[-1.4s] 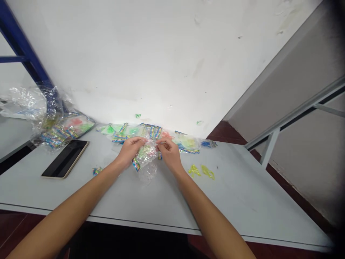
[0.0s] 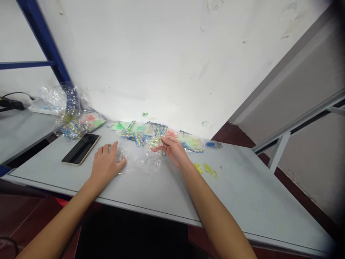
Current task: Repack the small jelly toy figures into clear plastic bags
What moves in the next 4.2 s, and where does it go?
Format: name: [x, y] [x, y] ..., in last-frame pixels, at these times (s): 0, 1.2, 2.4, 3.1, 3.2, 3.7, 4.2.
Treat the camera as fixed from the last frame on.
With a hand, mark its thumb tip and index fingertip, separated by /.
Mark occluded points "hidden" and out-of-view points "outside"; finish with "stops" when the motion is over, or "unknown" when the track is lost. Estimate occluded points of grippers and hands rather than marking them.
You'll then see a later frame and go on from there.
clear wrapper with blue printed header: [121, 155] [110, 160] stops
left hand: [122, 155]/[117, 142] [160, 144]/[160, 138] [148, 133]/[153, 132] [152, 138]/[154, 139] stops
right hand: [162, 137]/[164, 140] [159, 139]/[165, 142] [161, 139]/[162, 139] [158, 143]/[157, 143] [158, 143]/[158, 141] [158, 143]/[157, 141] [154, 145]/[152, 144]

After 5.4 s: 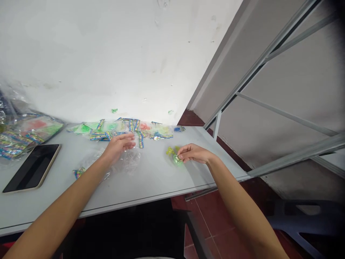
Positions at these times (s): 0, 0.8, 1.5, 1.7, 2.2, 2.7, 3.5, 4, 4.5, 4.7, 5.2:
red jelly toy figure: hidden hidden hidden [130, 135] [135, 141] [140, 133] [134, 141] [125, 142] [125, 144] [127, 143] [129, 143]
clear wrapper with blue printed header: [139, 140] [139, 140] [139, 140] [138, 140] [137, 139] [141, 132] [137, 143] [126, 151] [123, 156] [121, 157] [120, 158]
small clear plastic bag: [131, 146] [129, 148] [135, 158] [135, 157] [135, 157] [135, 157] [135, 157] hidden hidden hidden hidden
left hand: [134, 138]/[135, 136] [134, 142]/[130, 136] [135, 160]/[139, 146] [137, 153]/[137, 145] [133, 162]/[129, 154] [141, 145]/[132, 142] [132, 135]/[131, 135] [126, 127]/[127, 137] [126, 129]/[126, 142] [129, 132]/[127, 145] [129, 132]/[125, 146]
right hand: [180, 158]/[178, 157] [178, 157]/[179, 157] [148, 132]/[147, 131] [142, 136]/[143, 135] [141, 141]/[141, 138] [148, 131]/[147, 130] [139, 133]/[146, 122] [134, 138]/[130, 136] [132, 139]/[130, 139] [131, 140]/[131, 143] [131, 143]/[129, 146]

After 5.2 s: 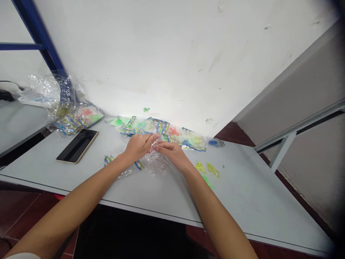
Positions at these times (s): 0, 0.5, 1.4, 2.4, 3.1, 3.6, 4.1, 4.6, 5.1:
red jelly toy figure: [155, 146] [153, 147] [165, 138] [164, 139] [161, 146] [159, 145] [156, 143] [156, 145] [152, 146]
clear wrapper with blue printed header: [142, 161] [142, 161] [128, 159] [100, 158] stops
small clear plastic bag: hidden hidden [165, 138] [163, 139] [160, 143] [157, 143] [155, 142] [154, 144] [151, 146]
left hand: [157, 135]/[149, 148] [156, 134]/[148, 146] [130, 133]/[134, 129] [153, 144]/[151, 136] [162, 137]/[163, 139] [159, 137]/[160, 138] [155, 135]/[156, 134] [157, 136]/[160, 138] [152, 140]/[156, 139]
right hand: [156, 147]/[153, 150] [158, 147]/[159, 148] [173, 136]/[177, 139] [167, 137]/[173, 141] [167, 138]/[172, 141] [169, 137]/[170, 136] [163, 141]/[162, 139] [162, 142]/[160, 141] [160, 146]/[157, 146]

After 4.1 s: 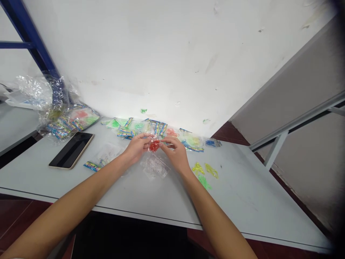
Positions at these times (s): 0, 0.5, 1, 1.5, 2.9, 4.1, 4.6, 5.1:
red jelly toy figure: [154, 145] [154, 147] [150, 149] [156, 149] [218, 188] stops
small clear plastic bag: [153, 145] [152, 146] [149, 149] [151, 147] [151, 165] stops
left hand: [153, 137]/[154, 136] [155, 139]/[158, 140] [150, 142]/[153, 141] [150, 136]/[152, 139] [91, 145]/[72, 134] [149, 178]/[151, 168] [144, 189]/[148, 176] [158, 194]/[157, 175]
right hand: [160, 143]/[159, 142] [160, 144]/[158, 143] [158, 148]/[155, 148] [162, 146]/[161, 146] unknown

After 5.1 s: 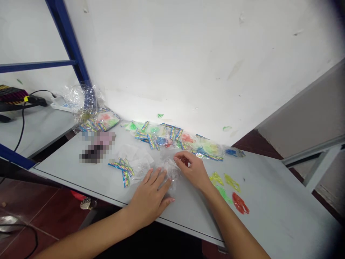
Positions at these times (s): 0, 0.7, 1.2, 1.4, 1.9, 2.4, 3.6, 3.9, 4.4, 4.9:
red jelly toy figure: [187, 138] [187, 138] [187, 138] [187, 138] [187, 138] [187, 138] [170, 145] [170, 145] [172, 148] [189, 142]
clear wrapper with blue printed header: hidden hidden hidden hidden hidden [190, 146] [167, 151] [167, 152] [166, 158] [134, 171]
small clear plastic bag: [170, 168] [168, 173] [168, 171] [168, 170] [168, 170] [174, 173] stops
left hand: [173, 199]/[172, 180] [169, 199]/[167, 176] [147, 194]/[148, 175] [139, 191]/[141, 175] [143, 193]/[140, 175] [167, 178]/[169, 165] [165, 147]/[174, 130] [165, 148]/[174, 130] [163, 148]/[176, 130] [144, 156]/[135, 133]
right hand: [176, 158]/[174, 160] [168, 170]/[168, 171] [171, 165]/[171, 167] [174, 164]/[172, 166] [175, 168]/[172, 168] [194, 142]/[204, 140] [181, 146]/[181, 145] [183, 148]/[178, 146] [177, 148]/[173, 148] [196, 141]/[195, 144]

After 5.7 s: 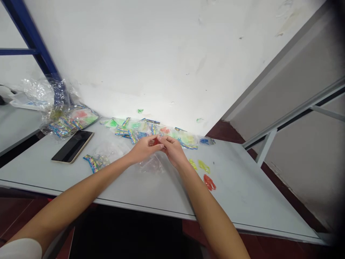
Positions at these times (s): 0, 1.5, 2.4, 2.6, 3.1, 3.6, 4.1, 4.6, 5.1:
red jelly toy figure: [156, 142] [150, 144] [149, 142] [163, 140] [184, 160] [180, 160] stops
packet with red jelly toy: [165, 131] [165, 131] [165, 131] [165, 131] [165, 131] [165, 131] [165, 131] [167, 131] [149, 138]
small clear plastic bag: [155, 142] [145, 143] [139, 137] [145, 139] [152, 161] [150, 158] [146, 163] stops
left hand: [164, 146]/[166, 142] [151, 136]/[153, 137] [143, 131]/[144, 133] [150, 135]/[148, 137] [152, 162]/[151, 163] [150, 162]/[153, 153] [153, 140]/[149, 135] [157, 147]/[154, 135] [144, 142]/[148, 124]
right hand: [159, 137]/[161, 143] [155, 141]/[154, 140] [154, 142]/[151, 141] [168, 140]/[165, 139] [185, 155]/[183, 156] [183, 155]/[181, 160] [166, 133]/[172, 130] [173, 129]/[173, 129] [154, 136]/[151, 138]

